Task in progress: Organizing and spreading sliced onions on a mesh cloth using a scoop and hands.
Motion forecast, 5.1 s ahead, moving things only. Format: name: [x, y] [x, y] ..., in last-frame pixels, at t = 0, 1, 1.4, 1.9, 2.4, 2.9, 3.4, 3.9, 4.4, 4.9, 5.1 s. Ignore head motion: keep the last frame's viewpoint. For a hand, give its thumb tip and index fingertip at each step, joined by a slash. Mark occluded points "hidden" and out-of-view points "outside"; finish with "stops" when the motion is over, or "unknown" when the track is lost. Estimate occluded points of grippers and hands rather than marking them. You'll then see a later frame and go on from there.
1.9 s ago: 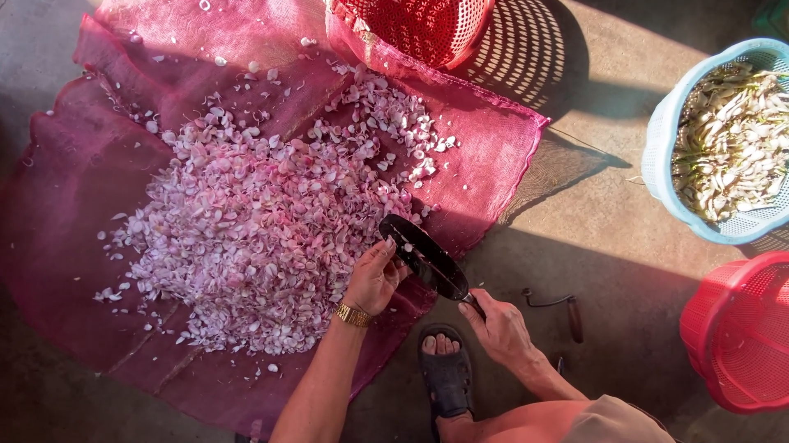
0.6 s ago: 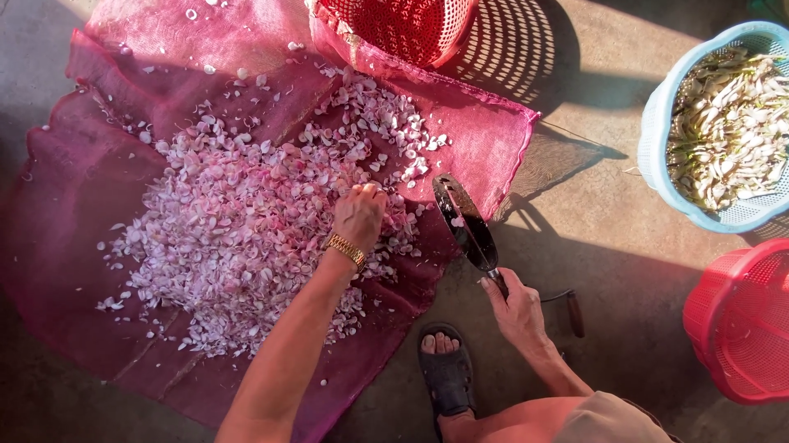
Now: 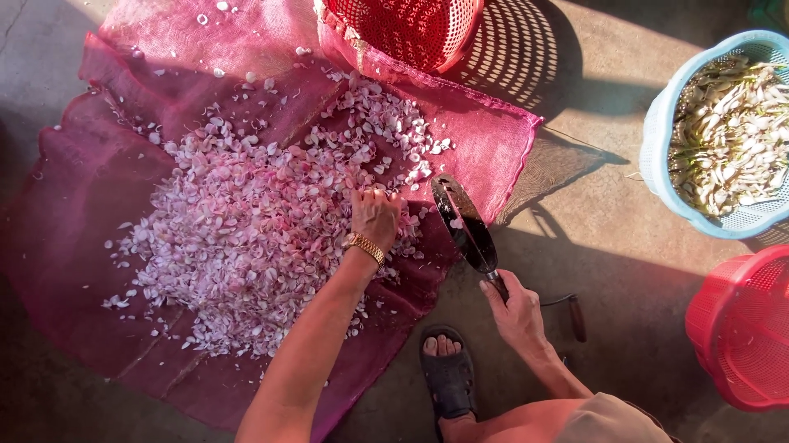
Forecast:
dark round metal slicer disc with handle: [465, 225] [433, 252] [433, 250] [430, 251] [431, 250] [445, 242] [474, 222] [474, 219] stops
left hand: [392, 201]/[387, 207] [398, 234]/[403, 241] [401, 235]/[405, 245] [400, 237]/[405, 242] [396, 236]/[405, 253] [419, 219]/[420, 247] [416, 182]/[414, 186] [373, 204]/[380, 211] [371, 237]/[376, 235] [356, 263]/[360, 262] [346, 274]/[352, 269]
right hand: [483, 284]/[490, 276] [469, 299]/[477, 286] [470, 301]/[479, 286] [469, 302]/[474, 288] [467, 301]/[475, 287] [475, 294]/[483, 282] [489, 279]/[497, 274] [489, 275]/[497, 268] [466, 261]/[468, 248] [466, 267]/[464, 262] [466, 270]/[465, 264]

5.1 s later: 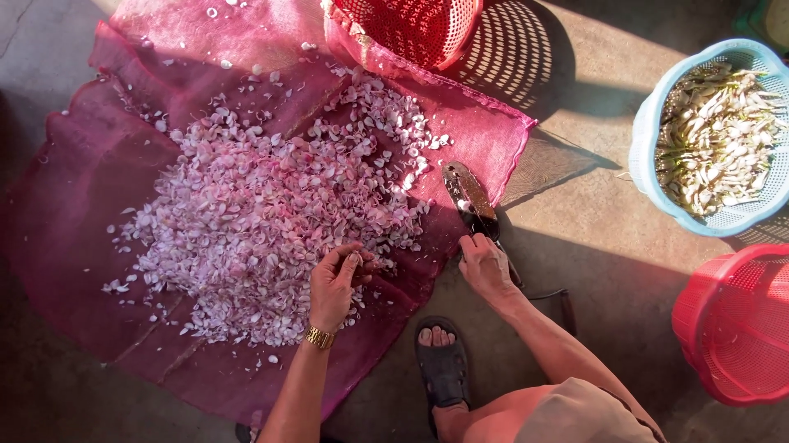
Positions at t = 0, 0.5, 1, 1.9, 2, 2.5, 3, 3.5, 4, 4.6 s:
dark round metal slicer disc with handle: [471, 203] [470, 202] [477, 209] [386, 251] [384, 250] [384, 242] [404, 218] [465, 168] [462, 168] [468, 172]
left hand: [352, 252]/[358, 248] [349, 265]/[353, 259] [350, 249]/[360, 259] [351, 246]/[360, 252] [349, 248]/[362, 250] [355, 239]/[372, 253] [359, 238]/[361, 235] [344, 222]/[351, 210] [324, 203]/[324, 199] [399, 235]/[408, 228]
right hand: [467, 257]/[466, 251] [444, 260]/[440, 234] [496, 263]/[504, 252] [429, 286]/[435, 270] [430, 286]/[434, 269] [427, 282]/[436, 263] [448, 263]/[454, 241] [463, 213]/[467, 197] [440, 205]/[443, 205] [476, 219]/[482, 204]

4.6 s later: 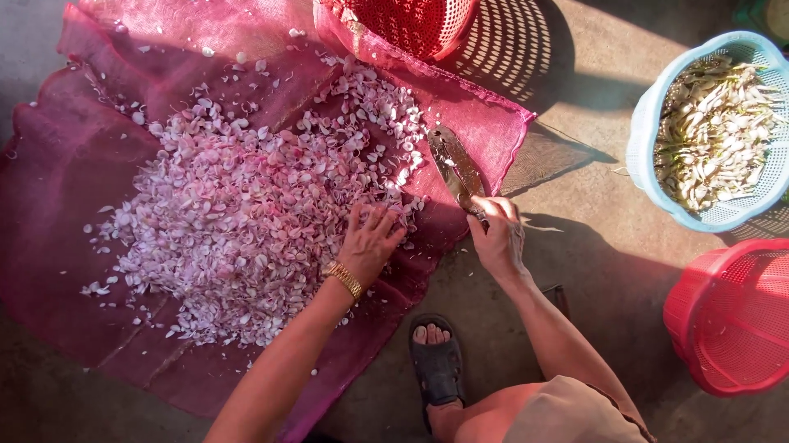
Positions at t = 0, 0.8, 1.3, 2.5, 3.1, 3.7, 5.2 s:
dark round metal slicer disc with handle: [457, 170] [446, 184] [456, 183] [452, 191] [393, 214] [397, 211] outside
left hand: [387, 236]/[397, 228] [287, 186]/[285, 183] [357, 165]/[344, 151] [336, 185]/[327, 199] [384, 223]/[377, 218] [377, 223]/[378, 211] outside
right hand: [466, 218]/[472, 203] [458, 248]/[466, 248] [466, 245]/[473, 245] [466, 245]/[477, 241] [433, 268]/[445, 256] [433, 268]/[445, 253] [446, 323]/[440, 312]

